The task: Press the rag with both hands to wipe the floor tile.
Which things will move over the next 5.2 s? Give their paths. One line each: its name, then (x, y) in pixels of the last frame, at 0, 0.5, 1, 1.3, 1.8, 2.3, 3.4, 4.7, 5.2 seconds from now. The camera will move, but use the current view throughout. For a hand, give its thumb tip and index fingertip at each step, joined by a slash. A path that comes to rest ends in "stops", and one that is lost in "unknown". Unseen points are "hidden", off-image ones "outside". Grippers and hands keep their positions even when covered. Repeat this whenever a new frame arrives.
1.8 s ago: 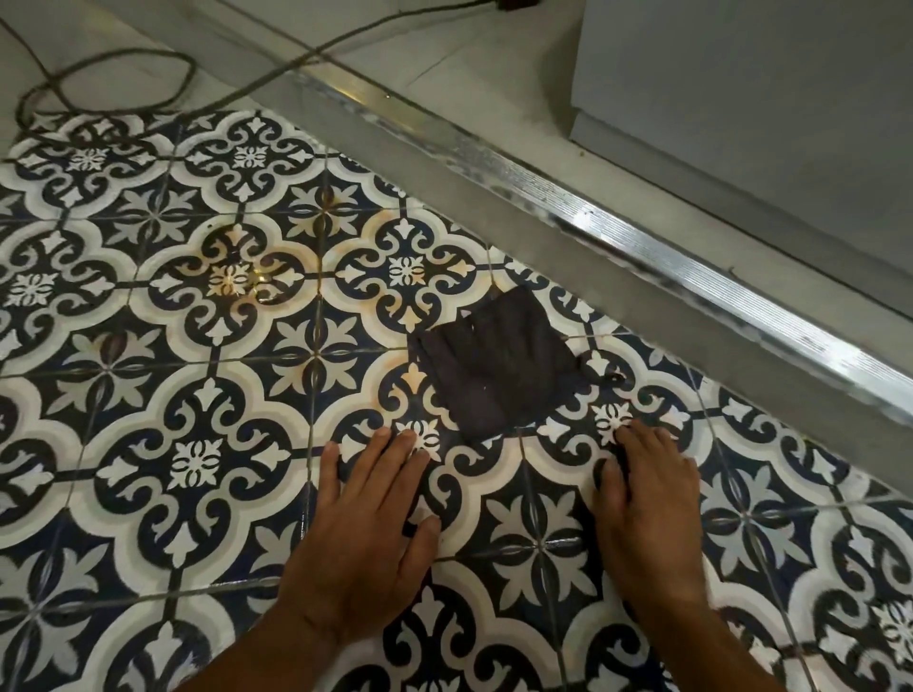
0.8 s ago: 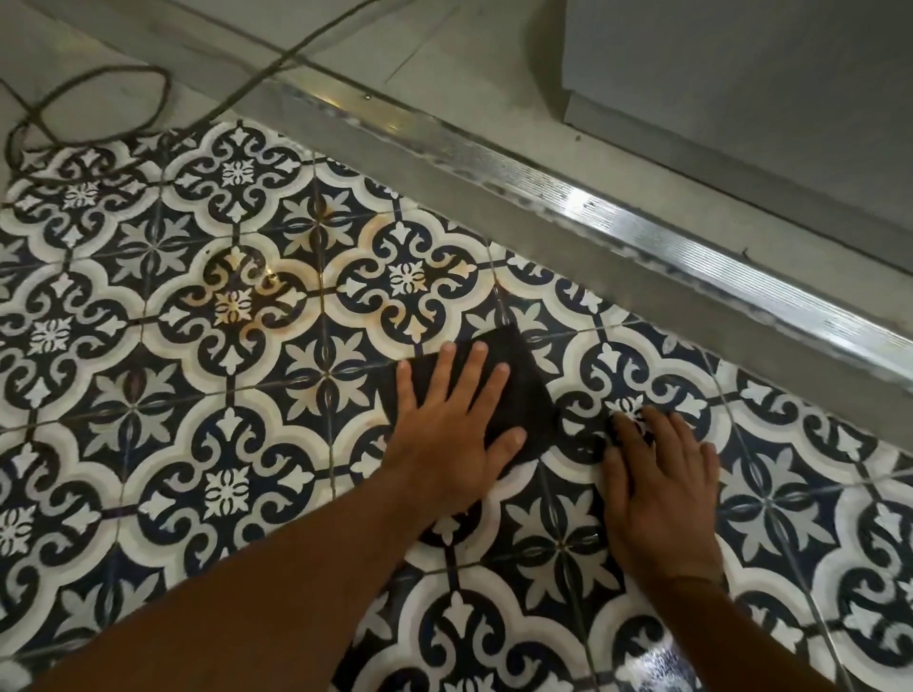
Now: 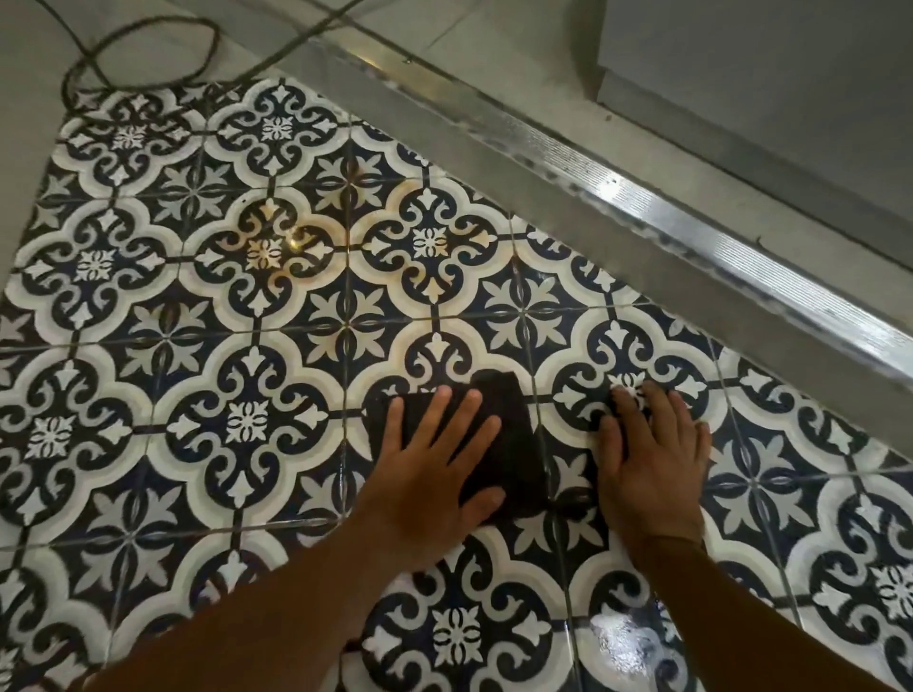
dark rag: (459, 449) (386, 487) (315, 501) (249, 465) (179, 457) (144, 430) (111, 397) (211, 351) (301, 348)
left hand: (499, 486)/(493, 413) (416, 523)/(419, 451) (348, 539)/(344, 468) (279, 492)/(277, 421) (207, 479)/(206, 413) (163, 457)/(182, 386) (163, 395)/(136, 345) (259, 348)/(239, 304) (348, 360)/(334, 315)
right hand: (612, 417)/(623, 385) (497, 421)/(517, 385) (416, 418)/(436, 383) (390, 432)/(410, 390) (346, 428)/(362, 387) (348, 420)/(368, 381) (348, 418)/(368, 385) (348, 420)/(366, 385) (356, 409)/(384, 373)

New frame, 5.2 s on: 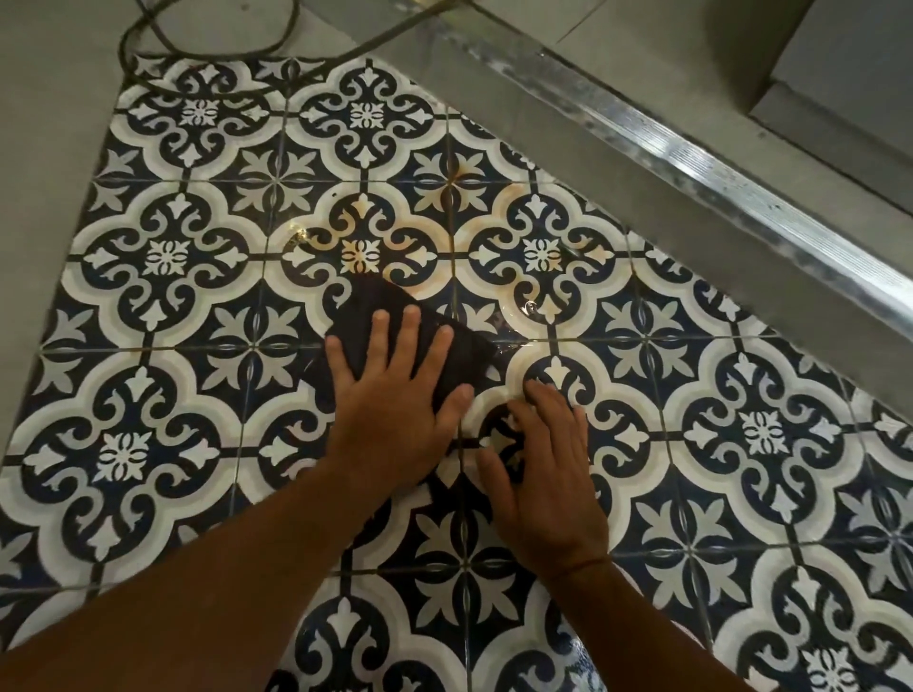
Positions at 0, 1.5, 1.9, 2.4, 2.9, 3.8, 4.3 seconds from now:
dark rag: (399, 364) (544, 404) (549, 363) (586, 325) (606, 292) (607, 278) (583, 257)
left hand: (464, 383)/(440, 330) (368, 335)/(294, 306) stops
right hand: (487, 443)/(506, 401) (473, 418)/(490, 357) (473, 360)/(505, 307) (520, 300)/(563, 260) (544, 272)/(580, 235) (544, 267)/(570, 223) (520, 248)/(540, 206)

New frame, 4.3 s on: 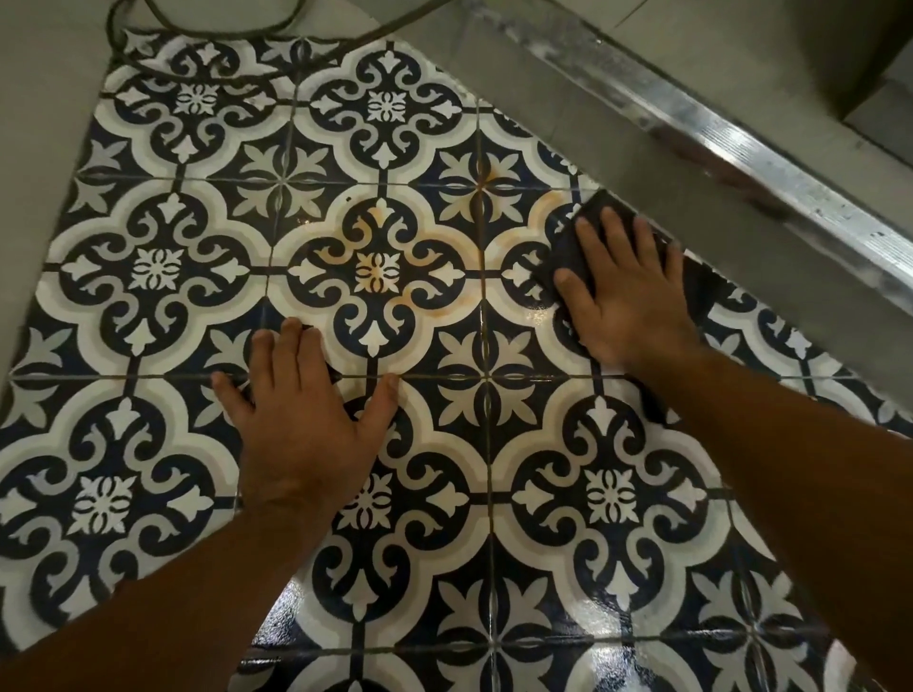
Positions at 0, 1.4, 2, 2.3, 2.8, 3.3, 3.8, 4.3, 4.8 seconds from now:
dark rag: (632, 278) (566, 356) (488, 415) (488, 415) (485, 426) (433, 440) (356, 400) (277, 362) (233, 284)
left hand: (387, 372)/(305, 332) (384, 373)/(308, 337) (357, 366)/(307, 331) (362, 366)/(318, 330) (547, 431)/(503, 356) (496, 456)/(440, 370) (426, 395)/(355, 318) (341, 349)/(267, 287) (294, 267)/(225, 218)
right hand: (562, 267)/(583, 217) (500, 363)/(507, 297) (607, 376)/(610, 333) (594, 385)/(591, 350) (600, 388)/(593, 343) (568, 397)/(582, 348) (543, 341)/(602, 302) (513, 349)/(556, 306) (507, 343)/(564, 297)

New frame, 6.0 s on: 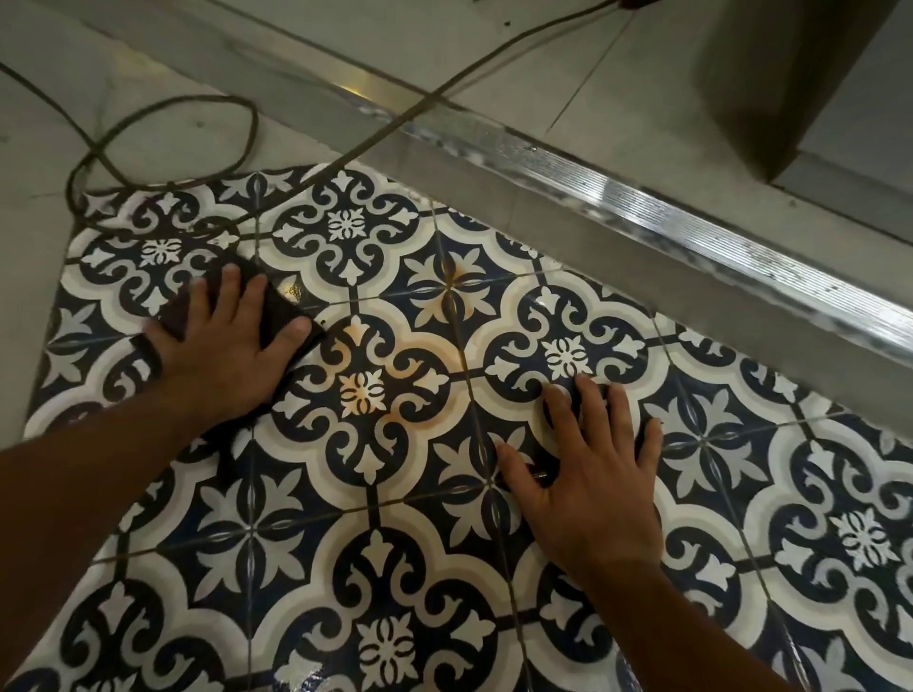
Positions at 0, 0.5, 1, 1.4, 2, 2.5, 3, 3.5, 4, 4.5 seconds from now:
dark rag: (231, 335) (290, 272) (365, 246) (404, 283) (409, 294) (423, 370) (422, 372) (421, 374) (505, 359) (488, 345)
left hand: (304, 319)/(260, 272) (345, 268)/(337, 220) (417, 249)/(421, 202) (435, 302)/(459, 239) (445, 313)/(469, 256) (474, 368)/(488, 301) (329, 395)/(306, 350) (316, 398)/(299, 352) (307, 400)/(297, 357) (301, 397)/(291, 357)
right hand: (504, 443)/(550, 378) (506, 440)/(551, 377) (506, 439)/(550, 379) (506, 440)/(549, 376) (505, 440)/(549, 380) (535, 429)/(554, 379) (528, 435)/(562, 377) (383, 353)/(411, 291) (445, 344)/(465, 283) (421, 343)/(436, 276)

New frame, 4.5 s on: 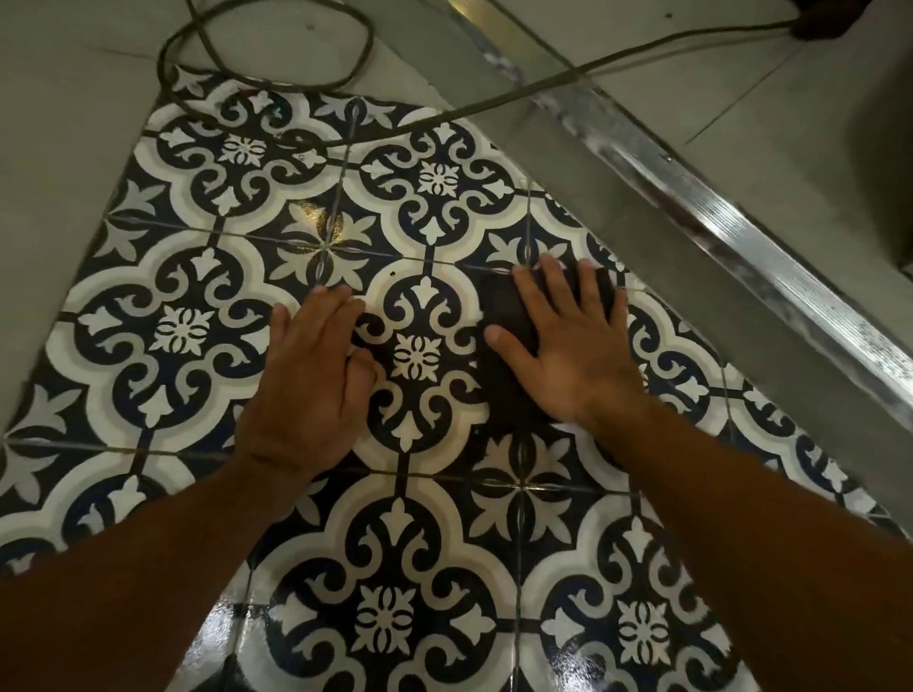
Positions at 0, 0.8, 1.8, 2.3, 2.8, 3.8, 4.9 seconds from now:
dark rag: (549, 345) (574, 352) (513, 230) (600, 331) (395, 324) (400, 344) (164, 549)
left hand: (360, 345)/(355, 301) (349, 337)/(342, 298) (356, 342)/(334, 284) (360, 346)/(340, 291) (350, 334)/(333, 278) (464, 385)/(445, 314) (246, 563)/(238, 500)
right hand: (490, 325)/(518, 261) (516, 349)/(531, 278) (479, 215)/(473, 172) (558, 307)/(575, 256) (336, 314)/(328, 255) (573, 463)/(584, 410) (492, 582)/(505, 503)

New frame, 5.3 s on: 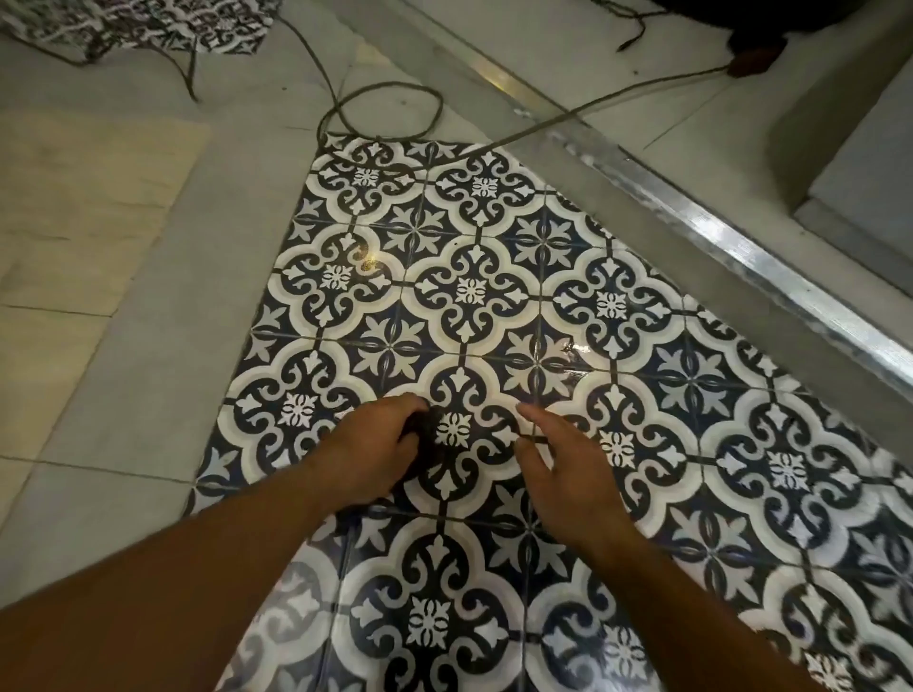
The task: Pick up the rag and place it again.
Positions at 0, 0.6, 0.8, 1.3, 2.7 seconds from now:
dark rag: (407, 445) (500, 446) (587, 436) outside outside
left hand: (415, 430)/(431, 406) (508, 404)/(532, 385) (589, 381)/(617, 368) outside outside
right hand: (517, 435)/(512, 399) (562, 424)/(544, 420) (642, 413)/(626, 409) outside outside

